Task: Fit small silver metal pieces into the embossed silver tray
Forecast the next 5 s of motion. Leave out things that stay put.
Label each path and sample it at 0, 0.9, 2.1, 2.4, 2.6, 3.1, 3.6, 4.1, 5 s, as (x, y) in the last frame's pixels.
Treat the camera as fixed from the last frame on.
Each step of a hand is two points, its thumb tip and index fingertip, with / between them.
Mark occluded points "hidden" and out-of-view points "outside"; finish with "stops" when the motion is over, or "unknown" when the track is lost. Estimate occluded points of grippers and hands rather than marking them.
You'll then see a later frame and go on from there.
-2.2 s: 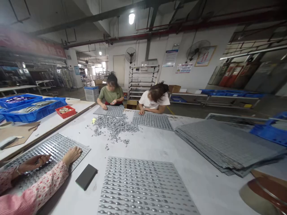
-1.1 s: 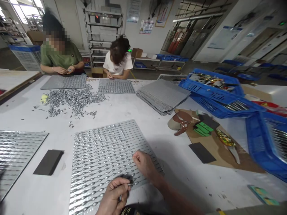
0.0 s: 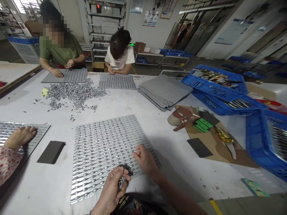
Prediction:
handful of small silver metal pieces: (121, 182) (123, 187) (121, 189) (122, 189) (121, 187) (123, 185) (120, 183) (127, 197) (125, 190)
left hand: (124, 167)/(127, 173) (125, 170)/(126, 180) (128, 176)/(127, 175) (128, 173)/(126, 180) (127, 173)/(127, 176) (129, 171)/(129, 175) (122, 166)/(127, 173) (128, 170)/(135, 178) (130, 173)/(132, 180)
right hand: (135, 153)/(137, 154) (129, 175)/(133, 185) (141, 157)/(140, 159) (136, 157)/(137, 161) (137, 157)/(137, 157) (136, 166)/(138, 172) (137, 160)/(138, 162) (130, 186)/(133, 194) (142, 163)/(140, 165)

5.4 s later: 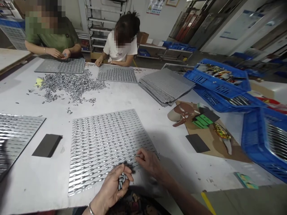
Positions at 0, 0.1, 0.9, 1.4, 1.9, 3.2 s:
handful of small silver metal pieces: (122, 180) (123, 180) (127, 192) (127, 188) (126, 188) (113, 173)
left hand: (125, 163)/(129, 172) (124, 161)/(131, 171) (130, 167)/(137, 182) (131, 169)/(134, 182) (134, 172)/(133, 182) (124, 167)/(122, 175)
right hand: (138, 158)/(139, 159) (136, 162)/(135, 163) (134, 185)/(134, 189) (136, 171)/(136, 175) (139, 158)/(139, 162) (124, 169)/(126, 172)

